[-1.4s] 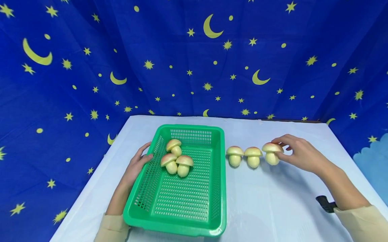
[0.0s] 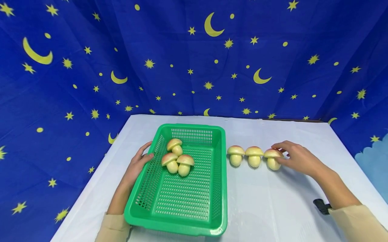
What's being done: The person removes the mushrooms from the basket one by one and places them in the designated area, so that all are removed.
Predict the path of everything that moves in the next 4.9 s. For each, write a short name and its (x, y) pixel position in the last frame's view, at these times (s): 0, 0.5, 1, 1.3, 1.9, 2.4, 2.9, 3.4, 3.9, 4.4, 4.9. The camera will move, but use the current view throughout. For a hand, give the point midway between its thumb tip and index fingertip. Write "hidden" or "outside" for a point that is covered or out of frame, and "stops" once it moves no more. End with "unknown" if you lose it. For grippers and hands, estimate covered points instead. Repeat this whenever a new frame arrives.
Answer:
right hand: (273, 154) (272, 154) (266, 148) (261, 147) (252, 148) (243, 144) (227, 139) (219, 139) (208, 140) (199, 145) (192, 152)

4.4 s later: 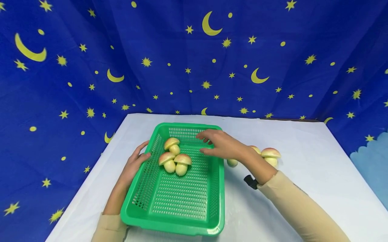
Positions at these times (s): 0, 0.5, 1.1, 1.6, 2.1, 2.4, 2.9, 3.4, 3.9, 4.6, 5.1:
toy mushroom with pink cap: (182, 164) (182, 164) (182, 164) (181, 165) (182, 165) (182, 165) (185, 164) (191, 157) (197, 154) (202, 152) (206, 152)
right hand: (197, 144) (189, 152) (183, 156) (180, 159) (180, 160) (181, 160) (183, 158) (190, 153) (196, 149) (201, 146) (207, 147)

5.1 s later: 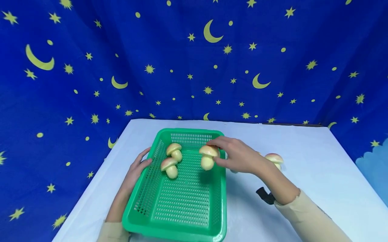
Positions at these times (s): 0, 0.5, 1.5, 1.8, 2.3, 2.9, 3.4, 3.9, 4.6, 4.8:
toy mushroom with pink cap: (208, 157) (218, 156) (229, 160) (233, 161) (235, 172) (238, 180) stops
right hand: (208, 153) (218, 152) (231, 155) (235, 157) (236, 168) (237, 175) stops

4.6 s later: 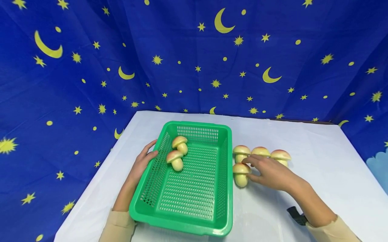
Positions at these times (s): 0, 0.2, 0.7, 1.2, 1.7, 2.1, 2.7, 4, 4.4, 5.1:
right hand: (243, 170) (244, 171) (243, 170) (244, 167) (238, 154) (229, 151) (215, 148) (190, 148) (185, 150) (177, 152)

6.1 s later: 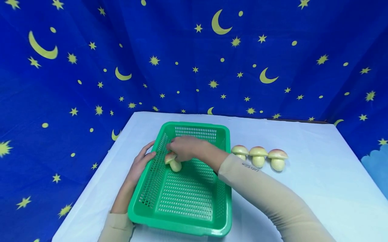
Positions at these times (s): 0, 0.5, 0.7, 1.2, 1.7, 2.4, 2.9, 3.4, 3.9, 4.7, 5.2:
toy mushroom with pink cap: (173, 162) (174, 162) (174, 163) (173, 164) (173, 158) (185, 151) (197, 143) (207, 142) (218, 142) (241, 145) (242, 146)
right hand: (171, 157) (170, 159) (168, 158) (169, 161) (169, 155) (183, 145) (195, 138) (206, 137) (217, 136) (241, 140) (242, 143)

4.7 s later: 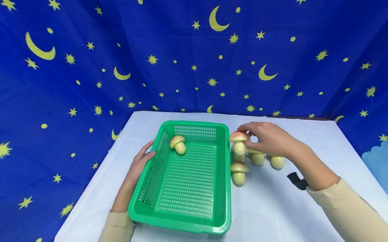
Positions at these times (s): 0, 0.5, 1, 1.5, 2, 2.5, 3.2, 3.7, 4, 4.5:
toy mushroom with pink cap: (239, 143) (241, 144) (244, 148) (248, 151) (253, 157) (256, 162) (259, 170) (259, 174) stops
right hand: (240, 138) (241, 140) (244, 143) (248, 147) (254, 153) (255, 157) (260, 165) (259, 169) stops

